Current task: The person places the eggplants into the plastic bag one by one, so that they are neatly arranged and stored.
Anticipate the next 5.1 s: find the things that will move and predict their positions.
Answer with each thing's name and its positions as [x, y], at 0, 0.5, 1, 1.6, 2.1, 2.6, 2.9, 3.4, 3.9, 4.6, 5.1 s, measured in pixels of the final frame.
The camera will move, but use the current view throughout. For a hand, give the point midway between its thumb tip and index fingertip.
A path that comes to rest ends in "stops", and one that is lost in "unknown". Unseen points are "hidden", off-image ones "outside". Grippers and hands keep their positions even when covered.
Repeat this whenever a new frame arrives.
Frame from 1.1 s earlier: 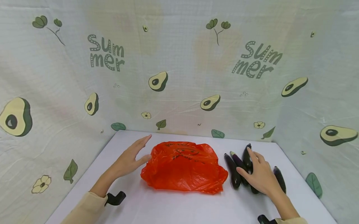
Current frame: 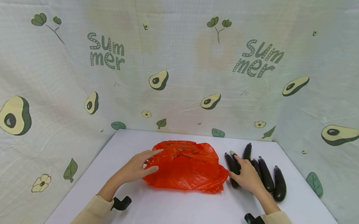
red plastic bag: [185, 167] [185, 167] [185, 167] [185, 167] [186, 165] [187, 161] [187, 161] stops
dark purple eggplant: [232, 169] [233, 169] [233, 169] [234, 169] [239, 166] [234, 169] [227, 173] [219, 175] [214, 169] [210, 164] [209, 162]
left hand: [160, 162] [160, 163] [161, 164] [161, 161] [162, 157] [164, 153] [166, 154] [167, 153] [168, 153] stops
right hand: [235, 167] [234, 171] [234, 172] [236, 171] [241, 169] [236, 173] [228, 178] [220, 179] [215, 172] [211, 166] [211, 164]

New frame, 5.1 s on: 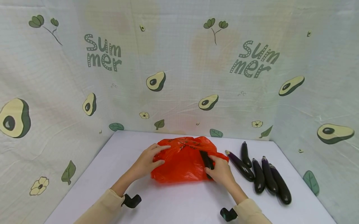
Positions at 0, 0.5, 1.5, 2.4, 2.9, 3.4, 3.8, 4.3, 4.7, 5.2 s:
purple eggplant with pale green stem: [241, 166] [241, 166] [241, 166] [241, 166] [241, 166] [241, 166] [237, 161] [235, 160] [234, 159] [234, 155]
right hand: [209, 164] [210, 167] [211, 166] [214, 166] [237, 161] [248, 167] [245, 169] [243, 169] [242, 168] [244, 166]

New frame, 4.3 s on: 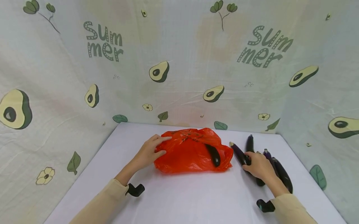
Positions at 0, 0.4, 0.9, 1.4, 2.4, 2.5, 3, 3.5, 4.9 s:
purple eggplant with pale green stem: [242, 157] [241, 156] [242, 153] [247, 150] [240, 156] [239, 156] [231, 161] [222, 162] [207, 154]
right hand: [248, 163] [246, 162] [249, 160] [254, 158] [248, 167] [247, 168] [237, 170] [228, 171] [211, 159]

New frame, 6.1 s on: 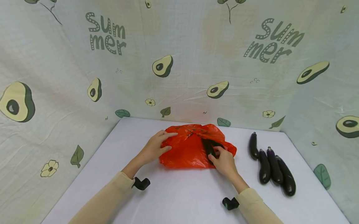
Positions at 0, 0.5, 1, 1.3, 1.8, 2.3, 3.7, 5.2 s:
dark purple eggplant: [254, 146] [254, 146] [254, 146] [254, 146] [254, 146] [253, 145] [248, 145] [247, 141]
right hand: [213, 154] [213, 153] [216, 154] [226, 154] [252, 142] [258, 143] [253, 151] [254, 148]

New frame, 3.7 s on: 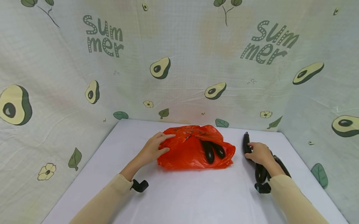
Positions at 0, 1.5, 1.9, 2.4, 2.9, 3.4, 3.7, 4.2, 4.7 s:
dark purple eggplant: [246, 145] [245, 141] [243, 140] [236, 153] [221, 162] [211, 156] [205, 152] [202, 150] [201, 150]
right hand: [251, 152] [252, 148] [251, 149] [245, 163] [231, 172] [218, 165] [212, 159] [207, 157] [206, 157]

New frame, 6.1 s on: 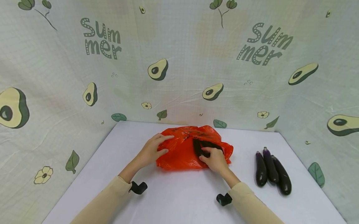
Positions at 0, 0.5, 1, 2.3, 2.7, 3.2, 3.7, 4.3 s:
dark purple eggplant: [261, 169] [261, 169] hidden [259, 169] [256, 168] [255, 168] [255, 167] [246, 160]
right hand: [202, 154] [205, 155] [233, 155] [261, 173] [261, 173] [256, 172] [256, 172] [251, 168]

